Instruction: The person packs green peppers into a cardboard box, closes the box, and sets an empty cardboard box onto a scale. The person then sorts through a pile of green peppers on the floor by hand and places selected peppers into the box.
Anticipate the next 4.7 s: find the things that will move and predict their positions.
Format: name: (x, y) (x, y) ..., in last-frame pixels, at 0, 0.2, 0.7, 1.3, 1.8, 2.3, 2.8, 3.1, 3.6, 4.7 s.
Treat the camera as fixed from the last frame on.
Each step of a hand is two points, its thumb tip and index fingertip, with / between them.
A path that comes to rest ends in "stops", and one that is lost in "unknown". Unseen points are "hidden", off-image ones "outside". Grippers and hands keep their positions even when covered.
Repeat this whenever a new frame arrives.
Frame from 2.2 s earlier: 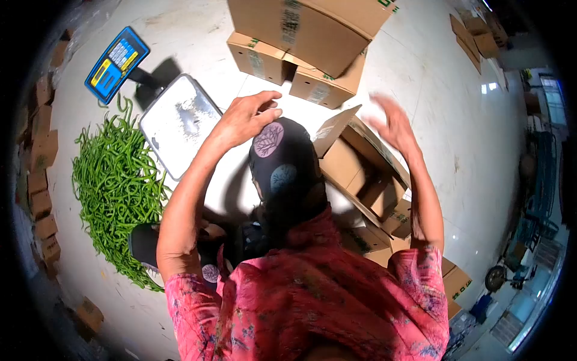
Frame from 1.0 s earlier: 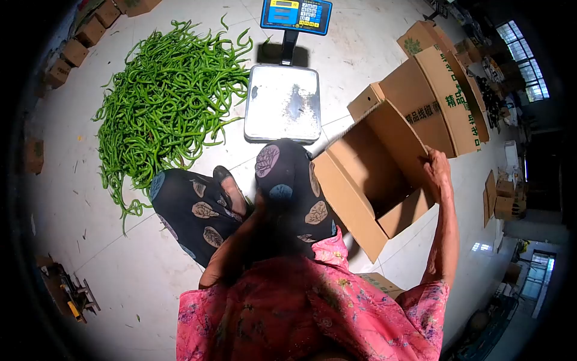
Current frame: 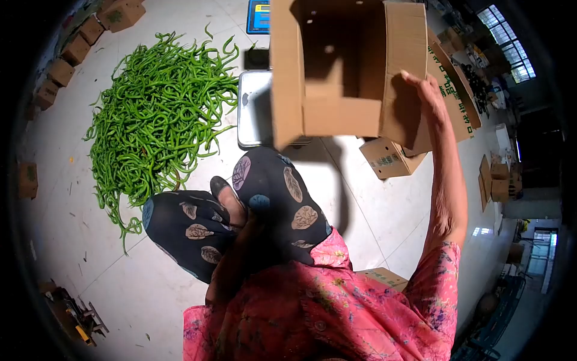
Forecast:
open cardboard box: (344, 68) (324, 55) (287, 77) (280, 89) (275, 85) (279, 77) (293, 82) stops
left hand: (253, 195)/(247, 187) (252, 194)/(245, 186) (257, 188)/(249, 179) (253, 187)/(243, 177) (246, 177)/(232, 168) (219, 130)/(210, 119) (252, 121)/(253, 120) (260, 127)/(262, 125) (275, 150)/(273, 143) (179, 227)/(175, 225)
right hand: (405, 74)/(404, 72) (392, 50)/(387, 50) (352, 75)/(340, 69) (334, 88)/(342, 89) (274, 138)/(279, 106) (317, 118)/(312, 115) (320, 159)/(318, 132) (301, 128)/(307, 113) (290, 125)/(293, 112) (239, 213)/(233, 207)

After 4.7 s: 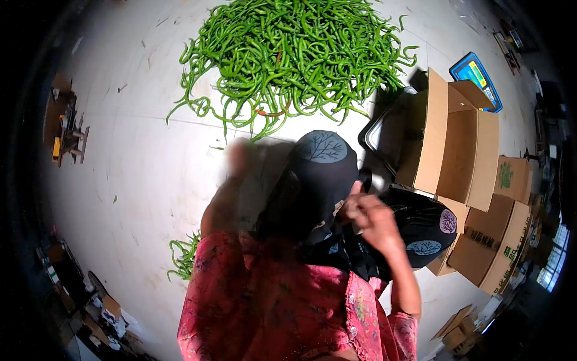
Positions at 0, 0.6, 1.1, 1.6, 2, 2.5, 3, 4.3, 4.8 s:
bunch of green peppers: hidden hidden hidden hidden (250, 72) (255, 61) (256, 70) (466, 92) (444, 70)
long curved green pepper: hidden hidden hidden hidden hidden hidden hidden (412, 82) (463, 138)
left hand: (249, 149)/(247, 143) (262, 169)/(261, 170) (262, 129)/(260, 131) (269, 72)/(267, 73) (262, 74)/(243, 75) (270, 60)/(235, 57) (265, 72)/(254, 62) (466, 62)/(475, 76) (443, 46)/(452, 57)
right hand: (355, 214)/(353, 204) (318, 229)/(319, 229) (314, 226)/(314, 228) (305, 213)/(304, 214) (299, 205)/(297, 204) (306, 193)/(307, 193) (313, 186)/(308, 179) (460, 111)/(456, 102) (497, 139)/(489, 130)

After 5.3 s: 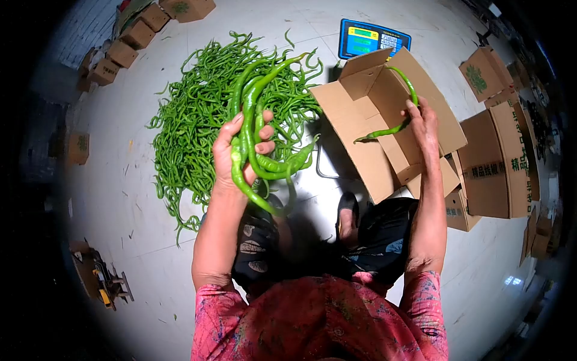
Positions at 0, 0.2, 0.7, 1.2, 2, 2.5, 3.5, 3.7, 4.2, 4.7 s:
bunch of green peppers: (254, 135) (250, 133) (259, 135) (264, 134) (266, 136) (284, 128) (323, 127) (327, 132) (311, 136) (300, 145)
long curved green pepper: (408, 113) (416, 113) (399, 125) (382, 137) stops
left hand: (236, 116)/(258, 107) (233, 117)/(249, 105) (251, 117)/(254, 110) (253, 114)/(254, 106) (226, 109)/(248, 97) (279, 128)/(274, 102) (308, 149)/(318, 117) (314, 156)/(327, 120) (254, 98)/(262, 93) (282, 85)/(278, 75)
right hand: (409, 102)/(408, 99) (415, 101)/(417, 100) (286, 177)/(289, 130) (276, 180)/(275, 144) (314, 155)/(313, 148) (335, 119)/(324, 116) (334, 116)/(320, 108) (323, 128)/(317, 114) (314, 138)/(308, 113) (295, 150)/(291, 130)

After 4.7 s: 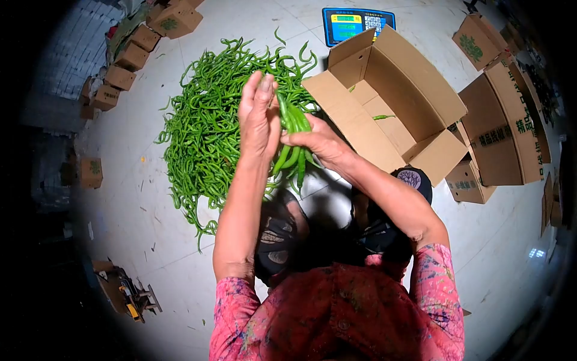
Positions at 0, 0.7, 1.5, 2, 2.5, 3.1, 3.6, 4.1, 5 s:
bunch of green peppers: (292, 134) (297, 108) (288, 106) (295, 119) (294, 115) (286, 126) (280, 121) (289, 110) (257, 118)
left hand: (264, 80)/(262, 73) (276, 116)/(278, 106) (291, 111)/(285, 103) (268, 113)/(268, 109) (281, 105)/(278, 103) (275, 109)/(276, 112) (278, 115)/(275, 103) (322, 125)/(298, 102) (239, 99)/(255, 79)
right hand: (287, 139)/(282, 121) (323, 95)/(316, 88) (292, 134)/(288, 102) (308, 115)/(306, 97) (293, 132)/(297, 116) (303, 121)/(294, 115) (319, 107)/(308, 100) (318, 109)/(309, 106) (318, 223)/(322, 217)

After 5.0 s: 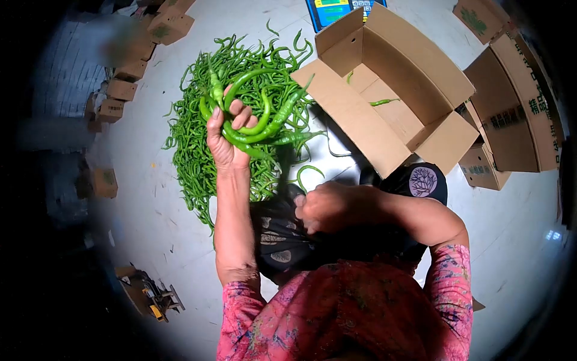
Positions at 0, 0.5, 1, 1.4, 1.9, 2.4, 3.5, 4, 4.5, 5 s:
bunch of green peppers: (252, 117) (346, 64) (380, 91) stops
bunch of green peppers: hidden hidden hidden hidden hidden (300, 82) (260, 80) (208, 116) (218, 118) (233, 129)
long curved green pepper: hidden hidden hidden hidden hidden hidden hidden (236, 101) (255, 96) (268, 116)
left hand: (213, 111)/(229, 86) (337, 37)/(348, 38) (229, 170)/(232, 175) (263, 183)/(261, 180) (279, 107)/(280, 98) (304, 84)/(305, 75) (255, 87)/(243, 77) (186, 113)/(191, 107) (189, 120)/(198, 109) (209, 122)/(217, 116)
right hand: (312, 226)/(317, 220) (315, 196)/(317, 194) (332, 180)/(319, 167) (323, 177)/(306, 167) (325, 179)/(306, 163) (328, 167)/(312, 149) (327, 178)/(309, 161) (308, 176)/(295, 162) (268, 150)/(268, 125) (271, 146)/(271, 129)

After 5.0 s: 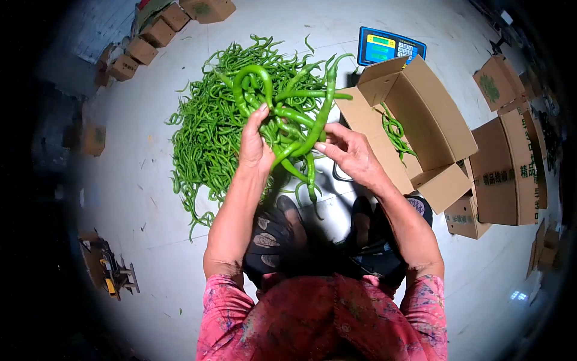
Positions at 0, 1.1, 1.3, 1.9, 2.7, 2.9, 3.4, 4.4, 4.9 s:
bunch of green peppers: (284, 122) (266, 118) (267, 117) (285, 124) (294, 118) (299, 119) (301, 125) (342, 116) (342, 128)
long curved green pepper: (322, 122) (406, 100) (409, 98) hidden hidden hidden hidden hidden hidden
long curved green pepper: hidden hidden hidden (299, 160) (341, 121) (346, 130) (384, 120) hidden hidden
left hand: (263, 107)/(271, 104) (239, 112)/(245, 98) (241, 109)/(249, 96) (267, 106)/(276, 97) (290, 118)/(292, 102) (301, 125)/(303, 106) (304, 130)/(310, 108) (330, 131)/(322, 109) (293, 116)/(296, 104)
right hand: (316, 149)/(317, 135) (405, 99)/(390, 87) (407, 104)/(410, 90) (314, 168)/(316, 157) (391, 116)/(393, 104) (348, 139)/(354, 121) (388, 112)/(378, 114) (321, 148)/(317, 122) (333, 146)/(330, 129)

